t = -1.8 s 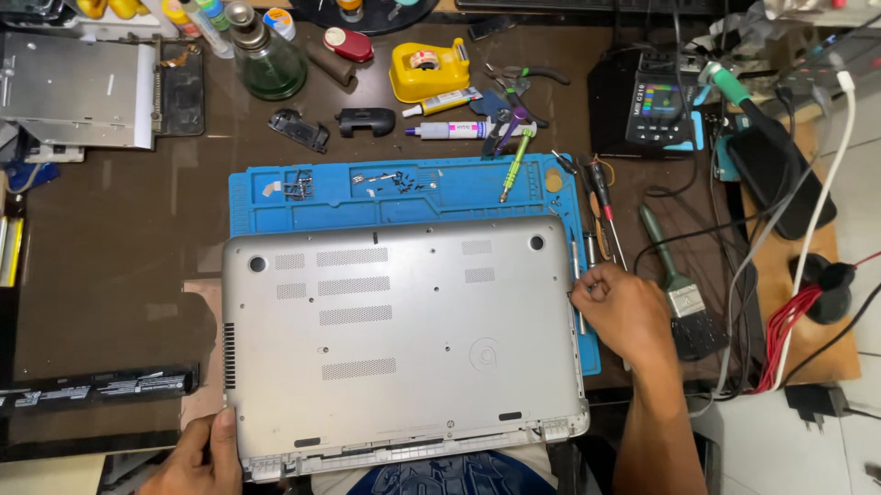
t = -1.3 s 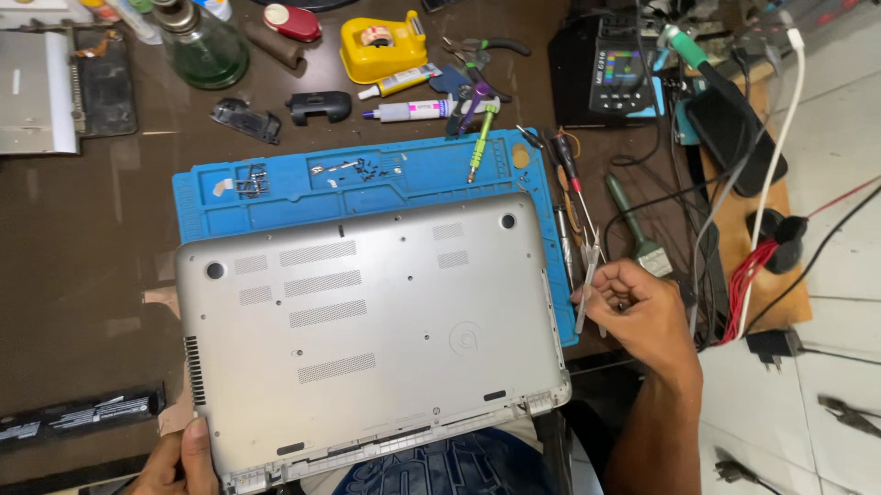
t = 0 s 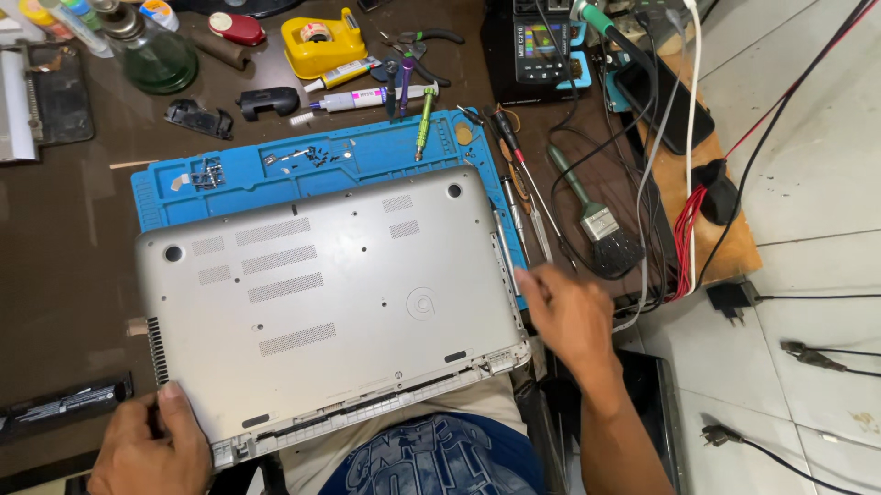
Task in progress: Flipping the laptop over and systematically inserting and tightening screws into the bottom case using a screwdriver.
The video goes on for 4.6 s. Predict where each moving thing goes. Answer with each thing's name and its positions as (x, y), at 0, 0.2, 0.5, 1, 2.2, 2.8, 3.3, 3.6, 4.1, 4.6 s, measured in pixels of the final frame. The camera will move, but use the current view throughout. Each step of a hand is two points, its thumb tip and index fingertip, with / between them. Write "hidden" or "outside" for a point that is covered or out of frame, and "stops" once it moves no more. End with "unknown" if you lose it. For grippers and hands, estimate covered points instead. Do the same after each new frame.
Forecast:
silver precision screwdriver: (515, 213) (515, 213) (515, 213) (519, 221) (358, 127) (355, 153) (349, 164) (351, 162) (438, 284) (488, 267)
left hand: (171, 396)/(163, 410) (176, 396)/(172, 408) (178, 399)/(176, 415) (187, 374)/(164, 361) (248, 332)/(236, 320) stops
right hand: (521, 281)/(534, 295) (527, 214)/(539, 216) (534, 196)/(534, 200) (515, 204)/(525, 209) (357, 150)/(364, 142) (375, 163)/(372, 161) (356, 152)/(365, 159) (359, 153)/(360, 154) (447, 269)/(449, 277) (476, 271)/(463, 269)

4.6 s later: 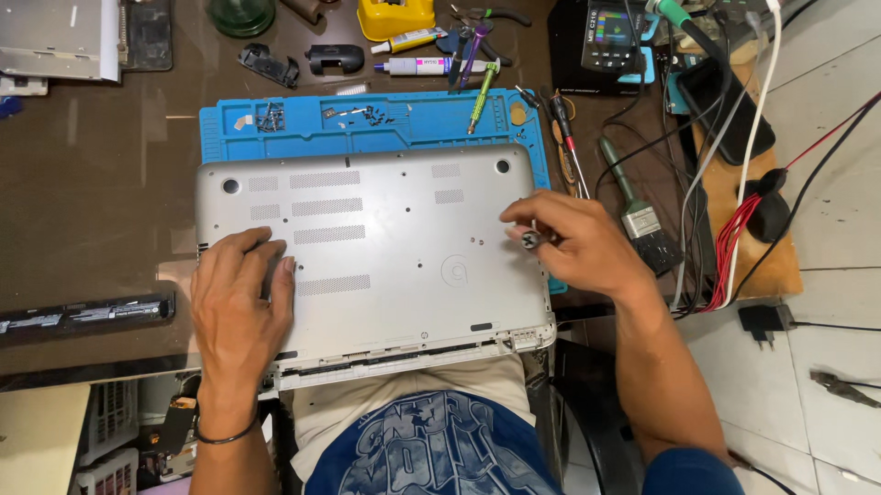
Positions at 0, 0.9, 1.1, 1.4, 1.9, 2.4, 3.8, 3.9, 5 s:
silver precision screwdriver: (529, 239) (558, 242) (568, 252) (566, 261) (575, 276) (567, 284) (567, 295) (566, 295) (582, 286)
left hand: (290, 266)/(283, 255) (438, 281)/(440, 258) (478, 274)/(480, 250) (489, 271)/(488, 258) (499, 277)/(496, 270) (494, 280)/(495, 276) (503, 295)/(501, 290) (507, 300)/(505, 294) (518, 312)/(523, 290)
right hand: (518, 238)/(506, 235) (566, 227)/(543, 246) (601, 240)/(562, 254) (596, 255)/(558, 264) (602, 280)/(565, 280) (528, 290)/(567, 264) (546, 308)/(614, 286) (548, 313)/(615, 277) (571, 300)/(585, 268)

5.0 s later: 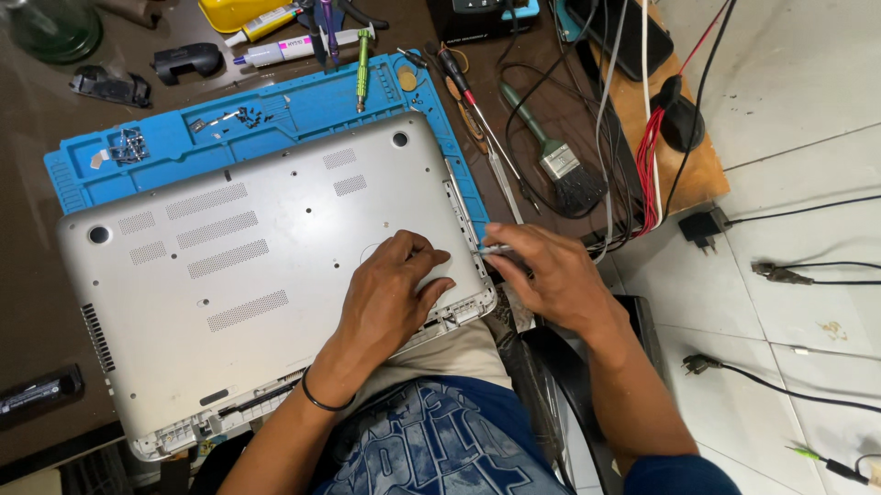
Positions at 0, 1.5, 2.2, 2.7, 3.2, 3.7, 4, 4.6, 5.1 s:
silver precision screwdriver: (496, 249) hidden (494, 249) (446, 215) (444, 220) (447, 224) (449, 226) (492, 209) (505, 208)
left hand: (447, 289)/(447, 265) (407, 237)/(425, 214) (360, 253)/(374, 222) (370, 252)/(374, 224) (376, 247)/(377, 228) (380, 246)/(381, 238) (380, 247)/(382, 241) (382, 258)/(373, 215) (382, 262)/(376, 225)
right hand: (490, 265)/(491, 231) (494, 261)/(520, 250) (499, 261)/(494, 246) (445, 229)/(461, 201) (443, 232)/(459, 200) (445, 238)/(462, 203) (445, 239)/(463, 205) (488, 224)/(513, 186) (500, 221)/(514, 184)

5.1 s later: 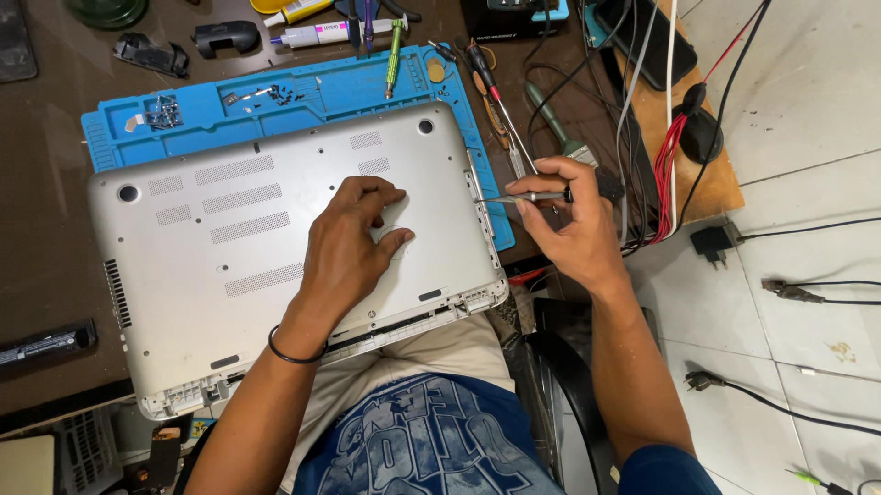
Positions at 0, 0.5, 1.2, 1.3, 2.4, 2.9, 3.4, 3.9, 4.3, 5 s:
silver precision screwdriver: (530, 197) (488, 191) (498, 181) (493, 182) hidden (451, 105) (404, 91) (367, 80) (343, 73) (327, 80)
right hand: (524, 210)/(541, 174) (493, 204)/(493, 193) (495, 202)/(516, 187) (492, 207)/(509, 186) (502, 165)/(474, 123) (466, 125)/(447, 99) (408, 91)/(380, 73) (345, 98)/(342, 90) (354, 86)/(364, 76) (347, 97)/(357, 90)

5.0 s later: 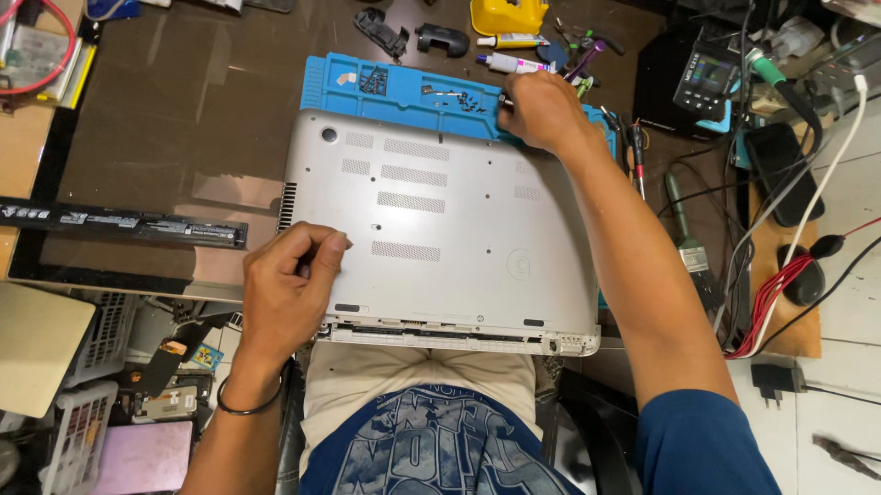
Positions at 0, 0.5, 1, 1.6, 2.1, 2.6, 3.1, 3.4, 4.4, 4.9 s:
silver precision screwdriver: (505, 100) (492, 272) (533, 287) (638, 211) (621, 178) (626, 157) hidden hidden (618, 162) (618, 162)
long screwdriver with red and black handle: (671, 156) (671, 156) (671, 156) (671, 156) (671, 156) (671, 156) hidden hidden (654, 128) (645, 148)
left hand: (340, 245)/(343, 261) (469, 265)/(477, 254) (496, 291)/(491, 287) (423, 274)/(425, 264) (373, 250)/(371, 238) (359, 248)/(360, 243) (358, 251)/(359, 248) (358, 253)/(360, 250) (362, 256)/(363, 246) (351, 250)/(354, 240)
right hand: (514, 120)/(525, 118) (477, 270)/(481, 256) (517, 288)/(517, 283) (630, 228)/(639, 188) (615, 197)/(628, 172) (621, 181)/(633, 155) (617, 155)/(611, 140) (590, 121)/(567, 121) (646, 155)/(645, 155) (643, 161)/(648, 177)

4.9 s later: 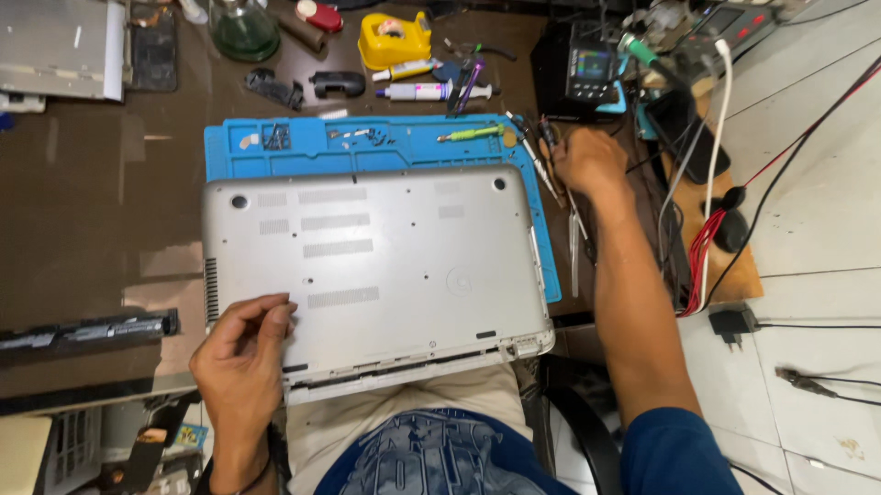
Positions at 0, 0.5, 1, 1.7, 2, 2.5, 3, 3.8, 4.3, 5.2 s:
long screwdriver with red and black handle: (553, 144) (530, 152) (467, 261) (331, 416) (312, 459) outside outside outside outside outside
left hand: (283, 316)/(284, 305) (228, 318)/(252, 322) (271, 319)/(284, 324) (306, 324)/(325, 314) (300, 323)/(325, 316) (315, 342)/(330, 327) (219, 395)/(202, 381) (214, 408)/(200, 391) (212, 412)/(197, 398) (245, 420)/(270, 416)
right hand: (559, 154)/(569, 166) (572, 125)/(578, 117) (627, 244)/(587, 241) (516, 294)/(517, 263) (496, 331)/(496, 300) (424, 332)/(436, 311) (362, 382)/(374, 360) (287, 421)/(291, 416) (270, 429)/(272, 427) (221, 455)/(184, 444)

